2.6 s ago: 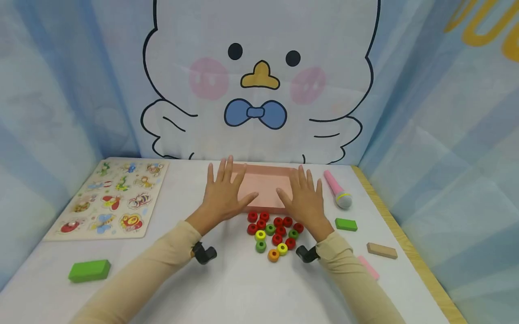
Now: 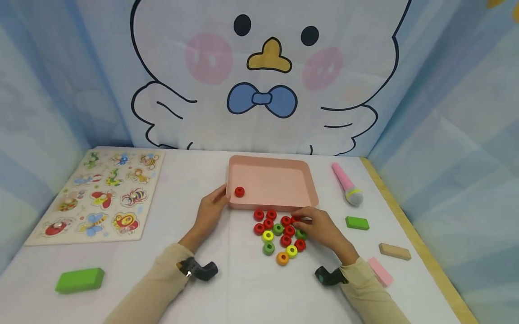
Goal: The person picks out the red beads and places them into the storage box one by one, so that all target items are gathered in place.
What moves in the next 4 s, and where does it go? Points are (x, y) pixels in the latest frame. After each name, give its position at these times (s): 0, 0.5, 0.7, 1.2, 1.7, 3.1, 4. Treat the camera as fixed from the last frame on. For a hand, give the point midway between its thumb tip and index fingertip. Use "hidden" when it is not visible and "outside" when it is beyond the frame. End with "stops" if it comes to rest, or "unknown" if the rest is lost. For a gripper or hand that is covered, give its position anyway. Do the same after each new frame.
red bead: (294, 221) (294, 219) (285, 203) (260, 194) stops
red bead: (285, 221) (285, 221) (285, 221) (285, 221) (285, 221) (285, 217) (251, 183)
right hand: (293, 219) (294, 218) (284, 204) (260, 193) (286, 215) (284, 214) (253, 180)

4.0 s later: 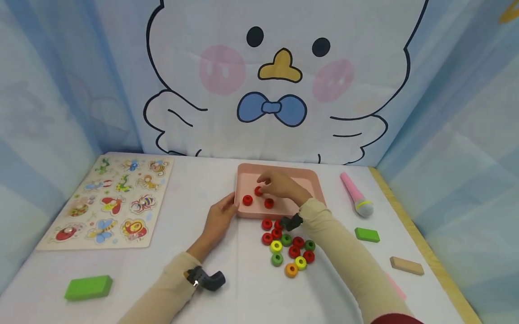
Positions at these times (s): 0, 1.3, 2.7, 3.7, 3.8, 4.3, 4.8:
red bead: (298, 242) (298, 242) (279, 192) stops
red bead: (277, 234) (277, 234) (277, 234) (274, 232) (274, 232) (281, 213) (293, 206)
right hand: (261, 187) (296, 242) (289, 205) (272, 234) (272, 234) (282, 215) (293, 207)

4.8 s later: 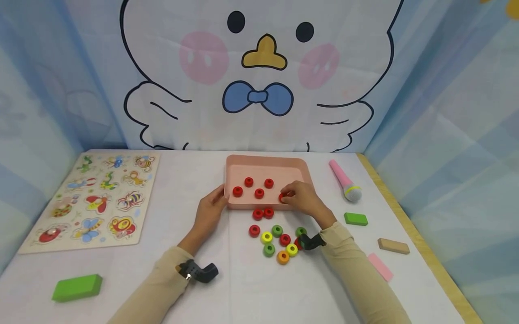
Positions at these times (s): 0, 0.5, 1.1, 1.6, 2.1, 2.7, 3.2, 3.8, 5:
red bead: (285, 239) (285, 239) (285, 239) (284, 240) (290, 209) (285, 181) stops
red bead: (298, 243) (298, 243) (298, 243) (298, 243) (298, 243) (298, 243) (298, 243) (300, 242) (301, 192)
right hand: (282, 197) (285, 196) (282, 238) (282, 240) (289, 209) (283, 180) (299, 188) (298, 242) (300, 195)

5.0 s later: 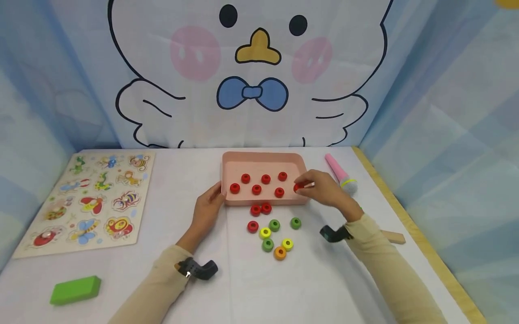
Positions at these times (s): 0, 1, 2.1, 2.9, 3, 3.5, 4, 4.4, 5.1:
red bead: (252, 227) (252, 227) (251, 227) (269, 173) stops
right hand: (297, 190) (279, 192) (251, 230) (267, 177) (268, 170) (270, 171) (266, 179) (253, 215) (251, 220)

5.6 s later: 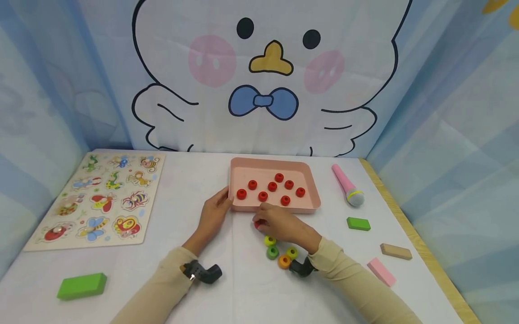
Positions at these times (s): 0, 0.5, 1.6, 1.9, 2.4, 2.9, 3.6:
red bead: (259, 224) (264, 180) stops
right hand: (256, 228) (262, 184) (273, 194) (274, 220) (269, 225) (268, 226) unknown

